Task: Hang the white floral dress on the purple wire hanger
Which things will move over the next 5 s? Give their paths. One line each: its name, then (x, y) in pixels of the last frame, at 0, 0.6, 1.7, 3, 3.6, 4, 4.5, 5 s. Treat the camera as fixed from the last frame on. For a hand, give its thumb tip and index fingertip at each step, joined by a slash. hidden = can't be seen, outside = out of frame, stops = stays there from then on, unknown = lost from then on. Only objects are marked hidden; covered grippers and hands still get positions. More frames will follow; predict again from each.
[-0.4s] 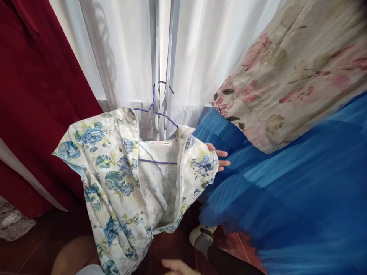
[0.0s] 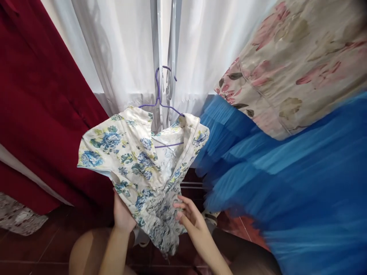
white floral dress: (146, 170) (140, 163) (152, 163) (160, 163) (157, 151) (166, 154) (183, 185) (160, 232)
left hand: (135, 183)/(139, 176) (136, 201)/(132, 186) (163, 228)/(162, 217) (160, 134)/(164, 122) (138, 104)/(137, 105) unknown
right hand: (179, 210)/(177, 197) (161, 201)/(163, 201) (167, 229)/(169, 235) (173, 127)/(172, 134) (169, 147)/(169, 152) (176, 167)/(176, 173) (195, 202)/(197, 211) (167, 228)/(165, 222)

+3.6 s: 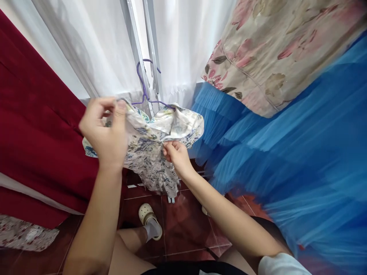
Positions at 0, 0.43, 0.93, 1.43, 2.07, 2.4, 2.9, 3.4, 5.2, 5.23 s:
white floral dress: (152, 149) (163, 150) (185, 178) (167, 225) (202, 163) (160, 167) (159, 153) (160, 157) hidden hidden
right hand: (164, 144)/(165, 148) (174, 162)/(176, 167) (198, 192)/(201, 199) (174, 221)/(171, 216) (219, 96)/(214, 106) unknown

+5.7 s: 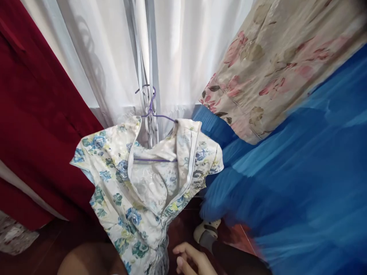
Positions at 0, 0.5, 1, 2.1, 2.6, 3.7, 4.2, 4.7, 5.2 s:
white floral dress: hidden (147, 177) (147, 176) (150, 169) (152, 167) (169, 167) (182, 195) (171, 223) (161, 217)

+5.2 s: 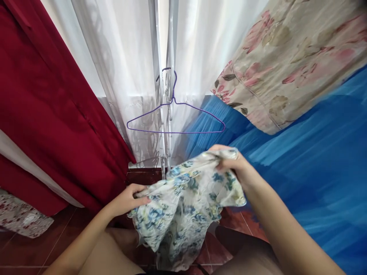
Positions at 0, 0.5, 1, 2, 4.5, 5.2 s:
white floral dress: (183, 202) (162, 157) (168, 154) (173, 160) (158, 172) (158, 158)
left hand: (151, 199)/(148, 200) (116, 129)/(123, 131) (147, 113)/(138, 101) (128, 125)/(129, 124) unknown
right hand: (218, 169)/(210, 156) (192, 139)/(186, 133) (198, 150)/(191, 136) unknown

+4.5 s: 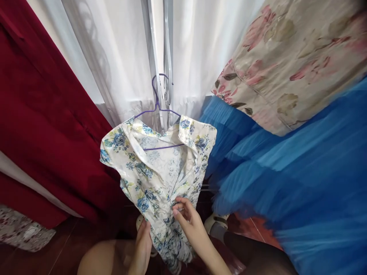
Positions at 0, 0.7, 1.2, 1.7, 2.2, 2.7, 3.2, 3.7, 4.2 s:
white floral dress: (161, 180) (159, 165) (162, 171) (157, 167) (159, 165) (166, 153) (175, 189) (177, 211) (220, 189)
right hand: (175, 211)/(175, 203) (173, 209)/(177, 219) (175, 196)/(177, 207) (165, 122)/(165, 132) (165, 133)/(169, 141) (170, 158)/(174, 163) (194, 189)/(196, 193) (190, 191)/(193, 203) (221, 118)/(216, 129)

